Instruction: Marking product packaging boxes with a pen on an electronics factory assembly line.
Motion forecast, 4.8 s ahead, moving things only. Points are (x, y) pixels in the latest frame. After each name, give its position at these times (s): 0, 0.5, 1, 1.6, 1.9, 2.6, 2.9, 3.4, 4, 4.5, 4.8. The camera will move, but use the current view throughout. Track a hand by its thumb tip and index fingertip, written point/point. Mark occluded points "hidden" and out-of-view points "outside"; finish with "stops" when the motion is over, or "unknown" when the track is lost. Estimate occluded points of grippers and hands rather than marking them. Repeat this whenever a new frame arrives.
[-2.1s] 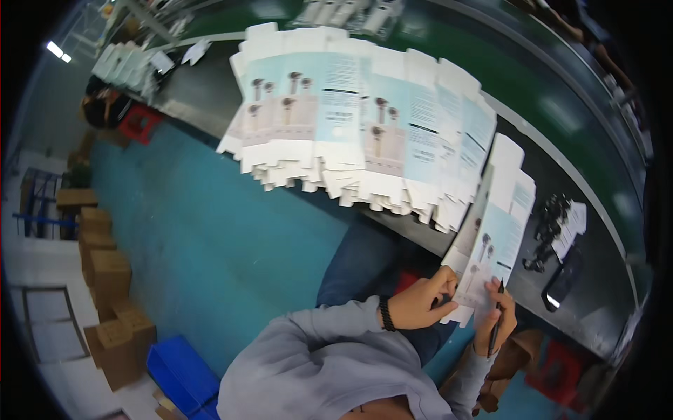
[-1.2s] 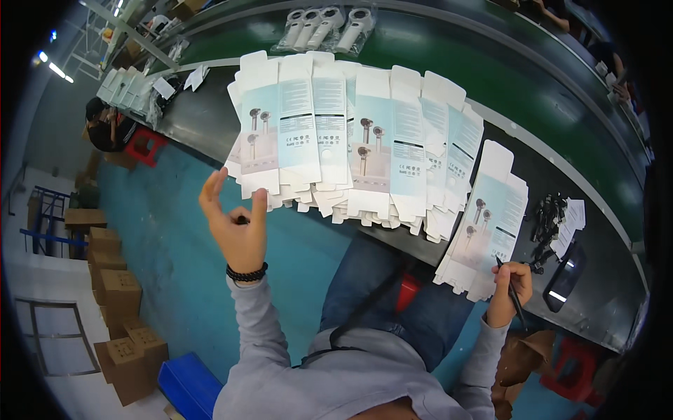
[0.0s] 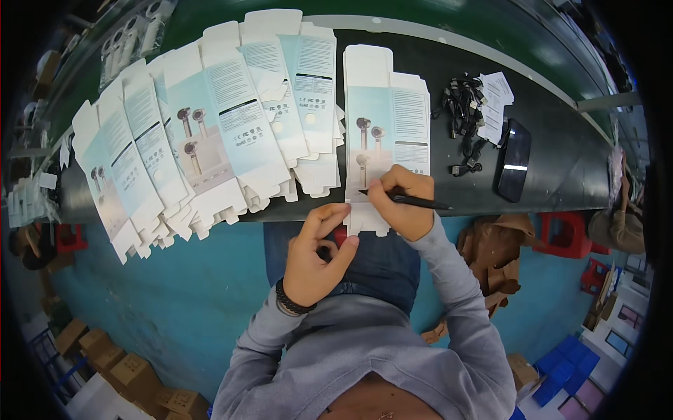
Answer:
black pen: (406, 199) (467, 194) (407, 196) (389, 198) (425, 182) (413, 204) (398, 200) (416, 201) (455, 229) (517, 226) (458, 206)
small black pen cap: (324, 253) (228, 264) (137, 269) (324, 248) (320, 247) (143, 268) (196, 278) (326, 263) (317, 274) (237, 340) (132, 295)
flat earbud carton: (386, 140) (379, 142) (125, 171) (118, 154) stops
flat earbud carton: hidden hidden (384, 139) (384, 139) (381, 140) (155, 137) (176, 144) (226, 155) (226, 155) (226, 155) hidden
flat earbud carton: hidden hidden hidden hidden hidden (383, 143) (383, 143) (380, 146) (280, 79) stops
flat earbud carton: hidden hidden hidden hidden hidden hidden hidden hidden (390, 180) (384, 282) (164, 147)
left hand: (353, 240)/(342, 211) (357, 236)/(325, 193) (134, 234)/(97, 240) (348, 233)/(336, 212) (349, 233)/(329, 203) (151, 233)/(106, 223) (213, 242)/(189, 229) (354, 251)/(344, 222) (346, 262)/(329, 230) (278, 346)/(232, 295) (143, 269)/(98, 234)
right hand: (373, 187)/(386, 196) (451, 165)/(456, 178) (367, 184)/(379, 193) (354, 184)/(370, 194) (392, 167)/(402, 183) (381, 183)/(396, 200) (367, 186)/(383, 198) (381, 187)/(396, 203) (431, 204)/(441, 222) (522, 196)/(511, 215) (428, 183)/(446, 192)

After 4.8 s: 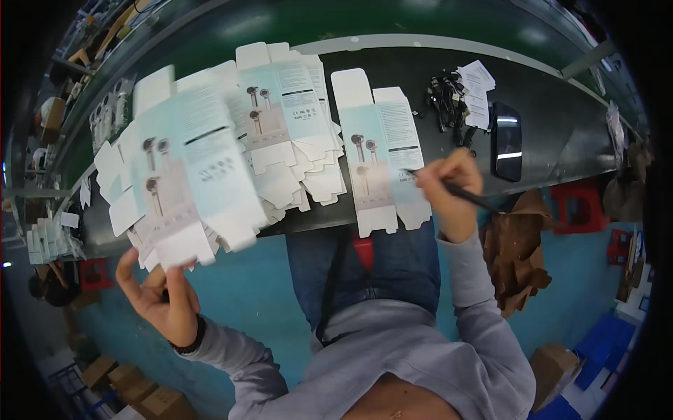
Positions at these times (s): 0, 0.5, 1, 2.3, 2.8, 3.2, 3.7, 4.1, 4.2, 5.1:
black pen: (454, 190) (402, 197) (415, 204) (404, 208) (434, 204) (466, 183) (401, 208) (404, 207) (424, 203) (473, 220)
small black pen cap: (166, 295) (298, 272) (337, 265) (325, 259) (345, 260) (311, 252) (213, 279) (335, 248) (337, 250) hidden
flat earbud carton: (191, 168) (221, 146) stops
flat earbud carton: (381, 154) (381, 154) (383, 151) (214, 151) (321, 91) (321, 91) (321, 91) (321, 91) (321, 91) hidden
flat earbud carton: hidden hidden hidden (383, 151) (387, 152) (371, 142) (216, 155) stops
flat earbud carton: hidden hidden hidden hidden hidden hidden (386, 155) (386, 155) (388, 156) (293, 90)
left hand: (177, 270)/(135, 244) (326, 261)/(308, 234) (360, 253)/(343, 232) (343, 243)/(334, 227) (371, 247)/(352, 220) (334, 232)/(287, 200) (231, 248)/(210, 245) (359, 235)/(341, 210) (365, 238)/(345, 211) (408, 262)/(398, 249)
right hand: (423, 174)/(441, 179) (377, 189)/(393, 196) (387, 193)/(400, 206) (379, 197)/(394, 207) (413, 186)/(425, 200) (477, 170)/(479, 184) (378, 198)/(392, 207) (380, 195)/(392, 205) (399, 189)/(411, 202) (476, 199)/(475, 215)

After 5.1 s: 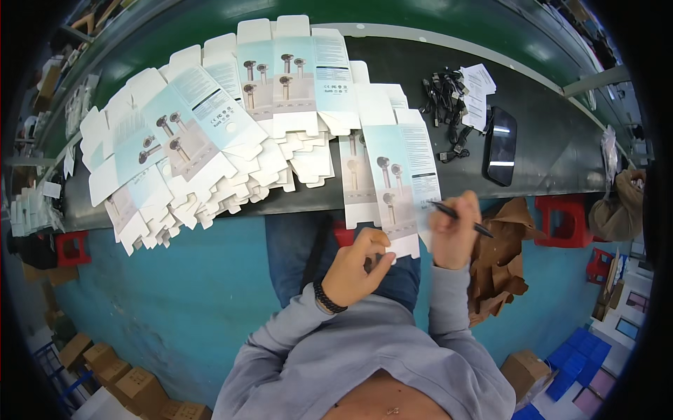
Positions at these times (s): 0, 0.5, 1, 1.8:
black pen: (461, 218) (437, 202) (392, 201) (406, 226)
flat earbud carton: (403, 176) (281, 237) (120, 143) (167, 129)
flat earbud carton: (355, 168) (355, 168) (355, 168) (381, 174)
left hand: (391, 256)/(381, 241) (149, 259)/(128, 246) (107, 251)/(97, 251) (340, 248)/(327, 232)
right hand: (465, 198)/(462, 213) (420, 181)/(429, 201) (369, 188)/(384, 201) (381, 211)/(391, 225)

